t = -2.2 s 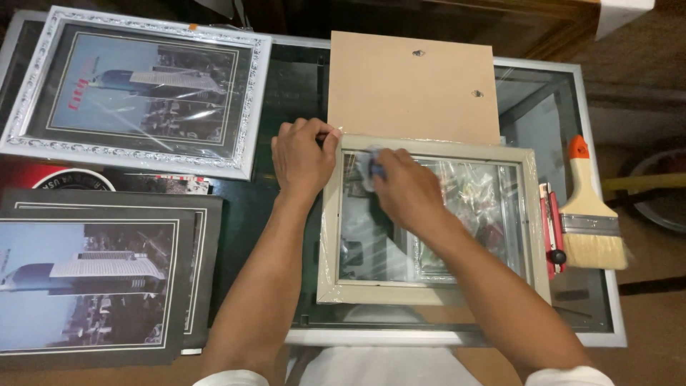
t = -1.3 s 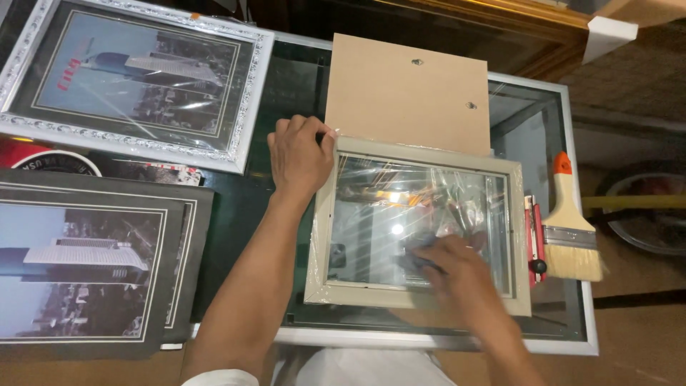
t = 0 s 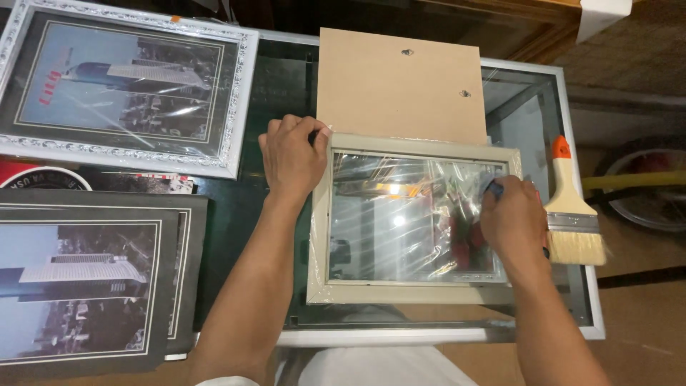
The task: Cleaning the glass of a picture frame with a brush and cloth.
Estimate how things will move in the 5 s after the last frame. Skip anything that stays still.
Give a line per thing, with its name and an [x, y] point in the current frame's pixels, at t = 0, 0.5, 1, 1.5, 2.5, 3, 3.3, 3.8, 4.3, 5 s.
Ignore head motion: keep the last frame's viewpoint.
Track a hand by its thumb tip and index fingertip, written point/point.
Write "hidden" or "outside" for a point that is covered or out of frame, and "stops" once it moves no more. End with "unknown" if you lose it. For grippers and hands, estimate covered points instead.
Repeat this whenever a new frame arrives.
blue cleaning cloth: [492, 191] [344, 183] [498, 249] [370, 210] [485, 176] [478, 265] [401, 186] [485, 213] [436, 181] [348, 204]
right hand: [490, 199]/[499, 188] [346, 199]/[345, 186] [501, 262]/[501, 243] [378, 221]/[377, 203] [484, 185]/[484, 172] [486, 275]/[473, 259] [402, 198]/[401, 184] [480, 223]/[488, 208] [437, 189]/[439, 177] [361, 219]/[344, 209]

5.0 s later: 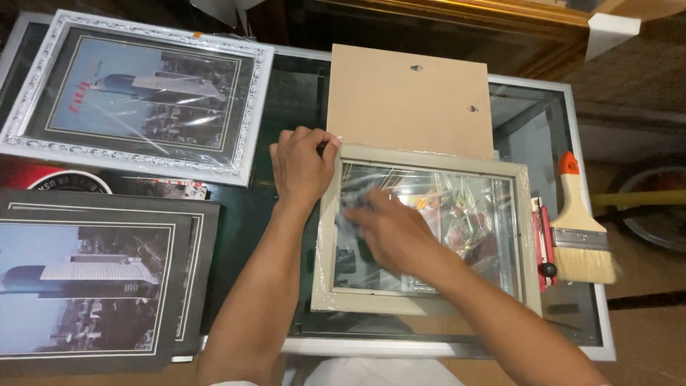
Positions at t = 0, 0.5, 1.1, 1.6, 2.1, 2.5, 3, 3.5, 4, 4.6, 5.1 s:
blue cleaning cloth: [355, 213] [470, 237] [504, 264] [351, 174] [398, 199] [422, 201] [424, 202] [379, 266] [465, 199] [483, 180] [443, 204]
left hand: [333, 145]/[332, 147] [334, 143]/[331, 145] [333, 142]/[330, 143] [337, 143]/[335, 144] [338, 146]/[336, 133] [407, 215]/[413, 191] [393, 204]/[393, 189] [340, 164]/[335, 140] [341, 167]/[335, 141] [343, 166]/[330, 137] [344, 166]/[330, 137]
right hand: [367, 228]/[351, 218] [471, 249]/[475, 224] [516, 292]/[492, 281] [361, 181]/[354, 169] [409, 211]/[400, 193] [424, 223]/[423, 186] [438, 221]/[438, 198] [403, 277]/[381, 255] [476, 219]/[475, 196] [492, 204]/[492, 180] [458, 224]/[439, 198]

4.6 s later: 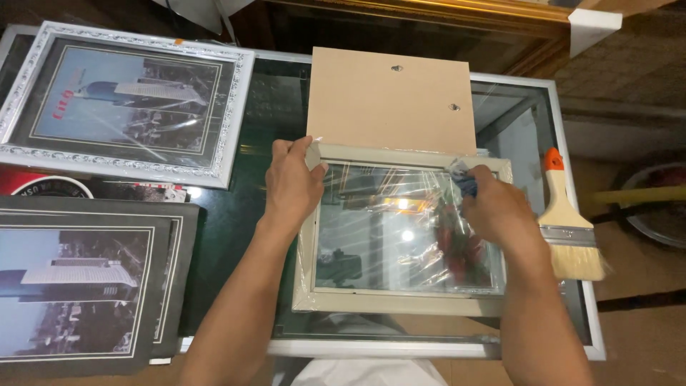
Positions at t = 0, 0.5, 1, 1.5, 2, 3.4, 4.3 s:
blue cleaning cloth: [463, 179] [422, 204] [370, 225] [343, 157] [412, 197] [490, 223] [482, 183]
left hand: [321, 169]/[307, 141] [322, 169]/[308, 141] [355, 186]/[357, 161] [340, 176]/[339, 163] [393, 217]/[414, 205] [469, 236]/[484, 224] [465, 208]/[473, 189]
right hand: [472, 203]/[473, 179] [436, 223]/[419, 198] [383, 250]/[375, 213] [500, 178]/[518, 166] [496, 183]/[508, 172] [514, 178]/[508, 174] [511, 162]/[512, 195]

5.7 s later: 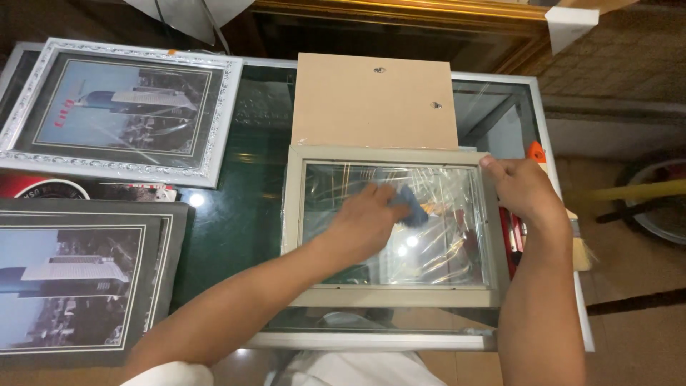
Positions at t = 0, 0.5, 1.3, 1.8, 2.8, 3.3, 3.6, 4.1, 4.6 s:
blue cleaning cloth: [408, 206] [358, 160] [407, 179] [407, 256] [461, 268] [370, 205] [468, 224] [345, 177] [469, 179]
left hand: [386, 218]/[408, 218] [336, 178]/[354, 161] [394, 198]/[405, 190] [377, 265]/[405, 263] [442, 267]/[452, 266] [344, 219]/[368, 210] [449, 233]/[454, 232] [325, 199]/[341, 182] [452, 201]/[456, 191]
right hand: [489, 162]/[490, 176] [487, 160]/[491, 174] [477, 187]/[479, 163] [478, 186]/[479, 161] [486, 187]/[489, 162] [484, 188]/[488, 161] [483, 188]/[489, 162] [485, 188]/[490, 162] [492, 186]/[487, 161]

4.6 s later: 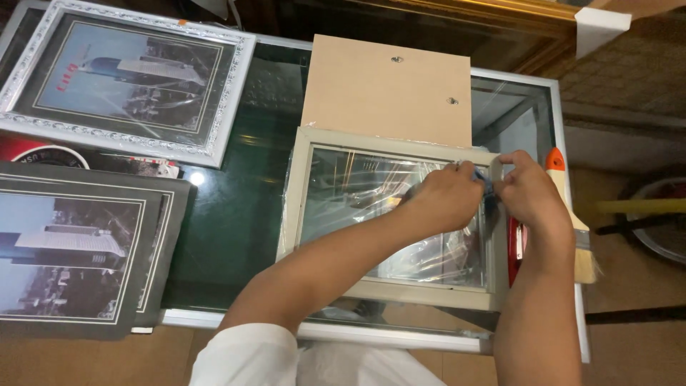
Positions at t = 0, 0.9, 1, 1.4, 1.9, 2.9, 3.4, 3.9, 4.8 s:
blue cleaning cloth: [482, 179] [351, 155] [357, 154] [446, 177] [447, 165] [390, 177] [455, 187] [342, 166] [333, 205]
left hand: [463, 200]/[468, 190] [333, 182]/[330, 178] [344, 184]/[340, 180] [437, 206]/[435, 199] [464, 167]/[456, 149] [309, 144]/[309, 119] [299, 141]/[304, 126] stops
right hand: [505, 188]/[501, 163] [498, 189]/[502, 163] [497, 189]/[502, 162] [495, 190]/[501, 162] [436, 194]/[457, 132] [382, 197]/[393, 174] [452, 204]/[457, 185] [339, 185]/[343, 162] [347, 226]/[337, 212]

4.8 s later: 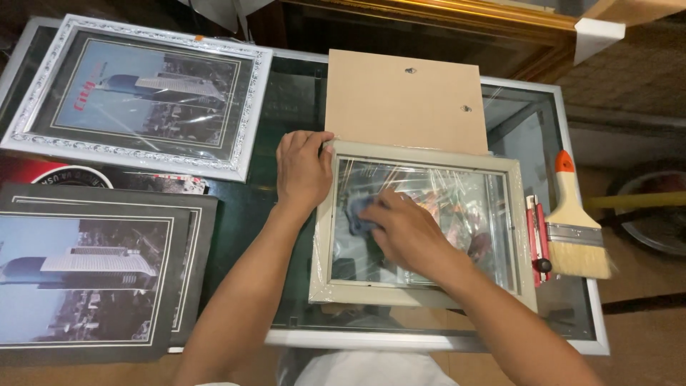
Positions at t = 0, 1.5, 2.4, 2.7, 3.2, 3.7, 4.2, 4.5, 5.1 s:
blue cleaning cloth: [361, 213] [349, 215] [349, 196] [483, 199] [365, 173] [488, 200] [426, 255] [356, 257] [356, 220]
right hand: [377, 233]/[366, 220] [365, 229]/[351, 219] [366, 213]/[351, 199] [492, 218]/[481, 198] [372, 191]/[366, 170] [498, 221]/[490, 199] [445, 278]/[424, 259] [379, 275]/[350, 258] [362, 242]/[358, 217]

